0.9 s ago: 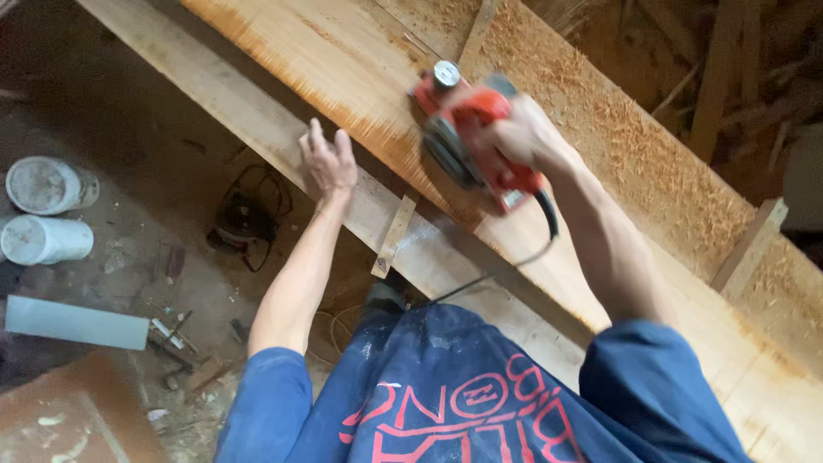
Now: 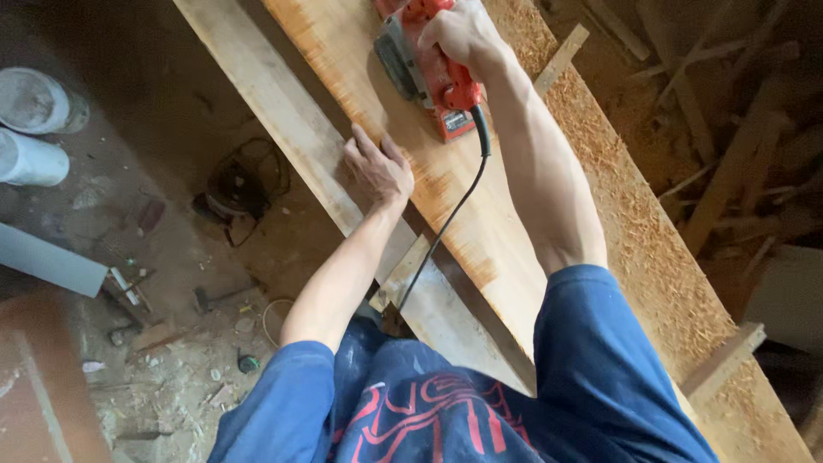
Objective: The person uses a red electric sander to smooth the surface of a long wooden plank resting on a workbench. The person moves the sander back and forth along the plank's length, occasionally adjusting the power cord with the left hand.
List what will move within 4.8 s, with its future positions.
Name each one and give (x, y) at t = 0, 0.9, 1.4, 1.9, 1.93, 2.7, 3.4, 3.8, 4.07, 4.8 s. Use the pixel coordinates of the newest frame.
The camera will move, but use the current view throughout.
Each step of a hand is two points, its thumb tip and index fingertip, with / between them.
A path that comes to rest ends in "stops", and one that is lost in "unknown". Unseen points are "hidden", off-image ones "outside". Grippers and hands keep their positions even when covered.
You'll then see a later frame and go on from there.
red electric sander: (431, 58) (501, 333) (378, 166) (265, 8) (259, 0) outside outside outside outside outside
black power cord: (460, 206) (460, 206) (466, 261) (341, 162) (336, 158) (308, 81) outside stops
left hand: (388, 135)/(353, 124) (366, 182)/(360, 171) (454, 306)/(457, 282) (298, 217)/(305, 205) (293, 210)/(300, 199) (226, 56)/(236, 74) outside outside outside outside
right hand: (426, 41)/(424, 19) (509, 336)/(501, 306) (383, 155)/(381, 141) outside outside outside outside outside outside outside

